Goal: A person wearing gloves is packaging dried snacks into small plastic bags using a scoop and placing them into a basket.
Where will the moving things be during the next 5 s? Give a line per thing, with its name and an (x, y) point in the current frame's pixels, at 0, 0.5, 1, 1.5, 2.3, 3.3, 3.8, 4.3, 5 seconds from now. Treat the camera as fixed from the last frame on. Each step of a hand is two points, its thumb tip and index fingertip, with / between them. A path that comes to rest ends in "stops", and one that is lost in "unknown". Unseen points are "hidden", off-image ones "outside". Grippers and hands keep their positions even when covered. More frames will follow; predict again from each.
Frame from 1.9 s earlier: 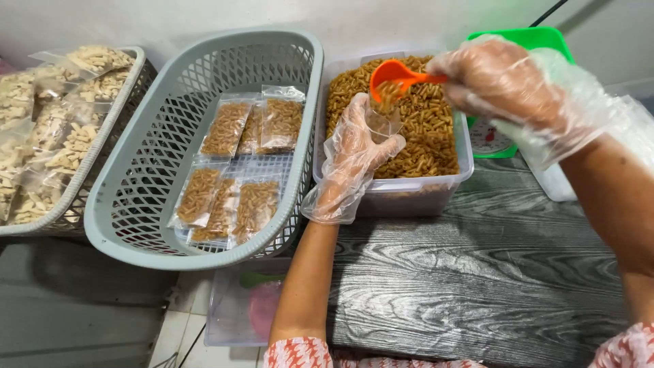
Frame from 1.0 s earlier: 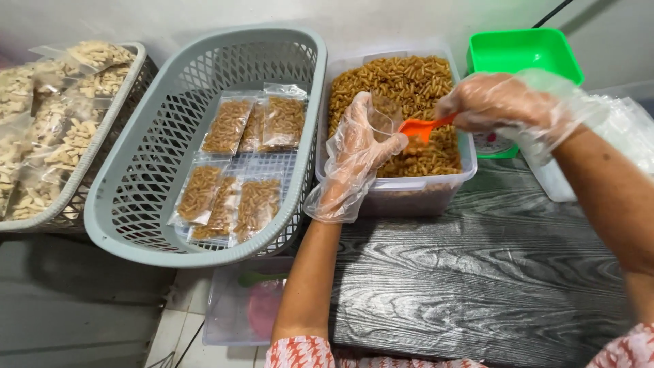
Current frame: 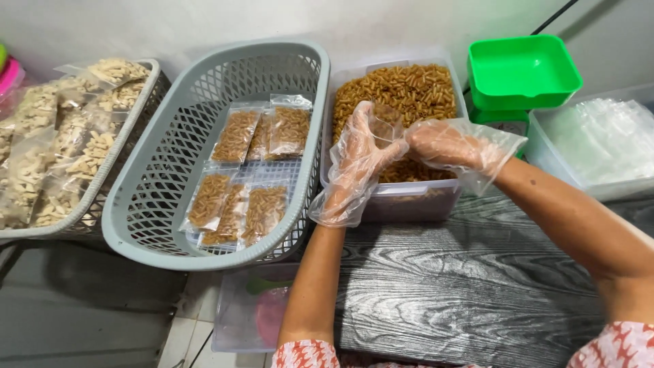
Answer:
orange plastic scoop: (417, 107) (435, 119) (399, 74) (412, 84) (430, 97) (431, 104) (431, 108) (396, 75) (425, 143)
right hand: (419, 147)/(425, 152) (468, 112)/(456, 107) (444, 77)/(453, 92) (401, 135)/(399, 133) (473, 97)/(454, 92) (403, 151)/(399, 146) (477, 105)/(455, 106) (439, 75)/(421, 78) (450, 134)/(436, 129)

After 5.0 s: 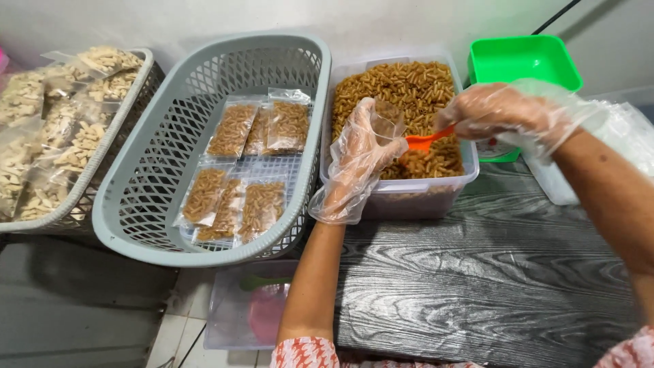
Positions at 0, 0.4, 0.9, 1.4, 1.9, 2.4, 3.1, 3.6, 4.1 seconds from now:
orange plastic scoop: (426, 141) (431, 85) (400, 90) (408, 154) (438, 89) (414, 77) (419, 151) (417, 78) (407, 149)
right hand: (452, 132)/(438, 127) (474, 79)/(461, 80) (442, 88)/(437, 87) (443, 127)/(417, 132) (474, 79)/(471, 83) (474, 77)/(488, 78) (450, 137)/(436, 129) (461, 79)/(453, 78) (434, 150)/(434, 142)

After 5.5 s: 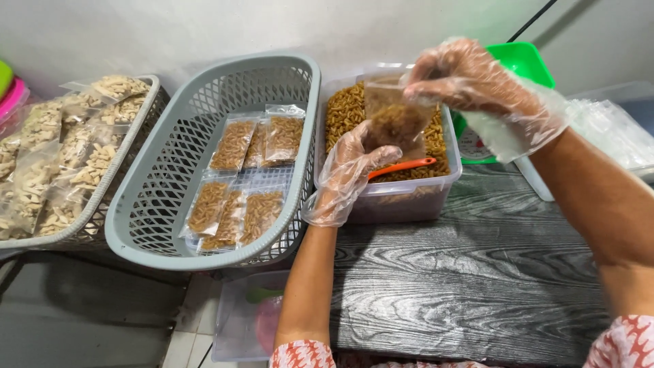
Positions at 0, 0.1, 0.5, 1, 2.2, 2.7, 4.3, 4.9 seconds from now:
small clear zip bag of brown snacks: (396, 114) (413, 94) (504, 38) (438, 83) (428, 106) (426, 110) hidden (492, 92)
left hand: (401, 149)/(397, 115) (394, 147)/(391, 137) (395, 152)/(387, 137) (405, 153)/(382, 121) (387, 154)/(379, 155) (382, 153)/(377, 155) (390, 154)/(382, 137) (392, 152)/(383, 139)
right hand: (408, 94)/(414, 97) (430, 71)/(432, 72) (540, 12)/(546, 8) (462, 33)/(467, 28) (424, 123)/(461, 96) (422, 125)/(460, 113) unknown

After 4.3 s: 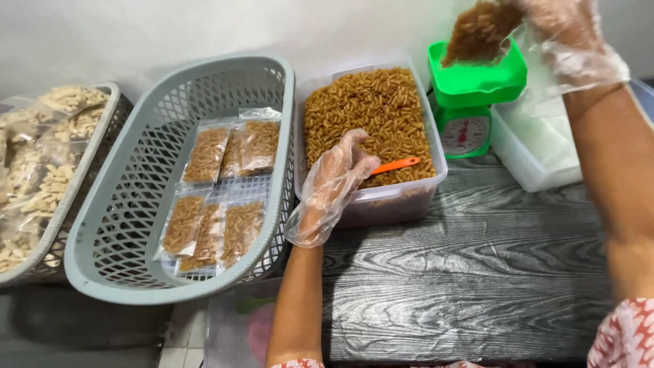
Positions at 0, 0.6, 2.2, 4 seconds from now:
small clear zip bag of brown snacks: hidden (478, 82) (442, 65) (414, 106)
left hand: (379, 156)/(369, 137) (381, 155)/(369, 139) (387, 161)/(358, 121) (364, 155)/(358, 157)

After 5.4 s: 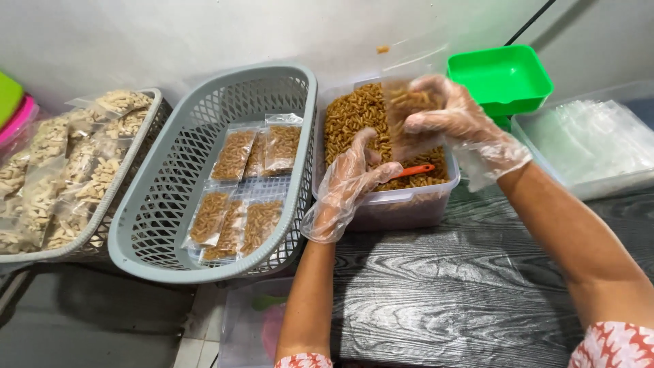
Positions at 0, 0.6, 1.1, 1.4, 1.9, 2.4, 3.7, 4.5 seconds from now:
small clear zip bag of brown snacks: (412, 102) (383, 120) (381, 130) (389, 132) (493, 43) (499, 92) (504, 58) (372, 154)
left hand: (393, 164)/(373, 130) (402, 159)/(347, 104) (385, 158)/(332, 111) (379, 154)/(326, 113) (383, 158)/(347, 112) (385, 159)/(356, 114) (385, 159)/(365, 118) (352, 134)/(360, 143)
right hand: (397, 133)/(404, 92) (388, 155)/(382, 118) (381, 155)/(380, 119) (399, 121)/(394, 114) (539, 17)/(541, 18) (528, 94)/(530, 83) outside/(549, 1) (389, 131)/(386, 129)

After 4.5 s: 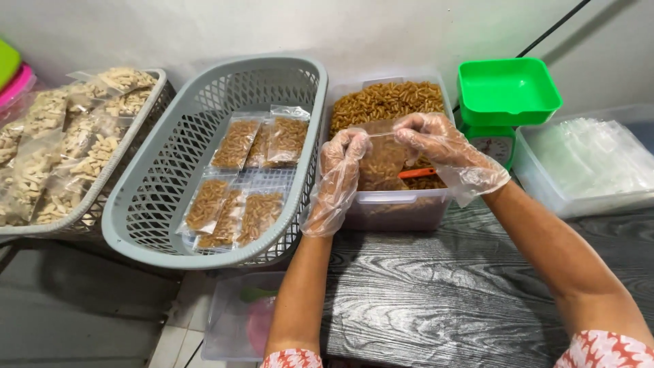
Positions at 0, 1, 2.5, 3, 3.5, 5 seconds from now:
small clear zip bag of brown snacks: (381, 155) (390, 135) (359, 105) (245, 202) (247, 197) (247, 197)
left hand: (364, 134)/(370, 144) (402, 155)/(370, 114) (350, 156)/(359, 153) (356, 161)/(374, 151) (388, 151)/(382, 153) (403, 155)/(392, 147)
right hand: (399, 134)/(396, 132) (404, 99)/(405, 98) (357, 123)/(336, 93) (223, 184)/(215, 183) (423, 130)/(411, 125) outside

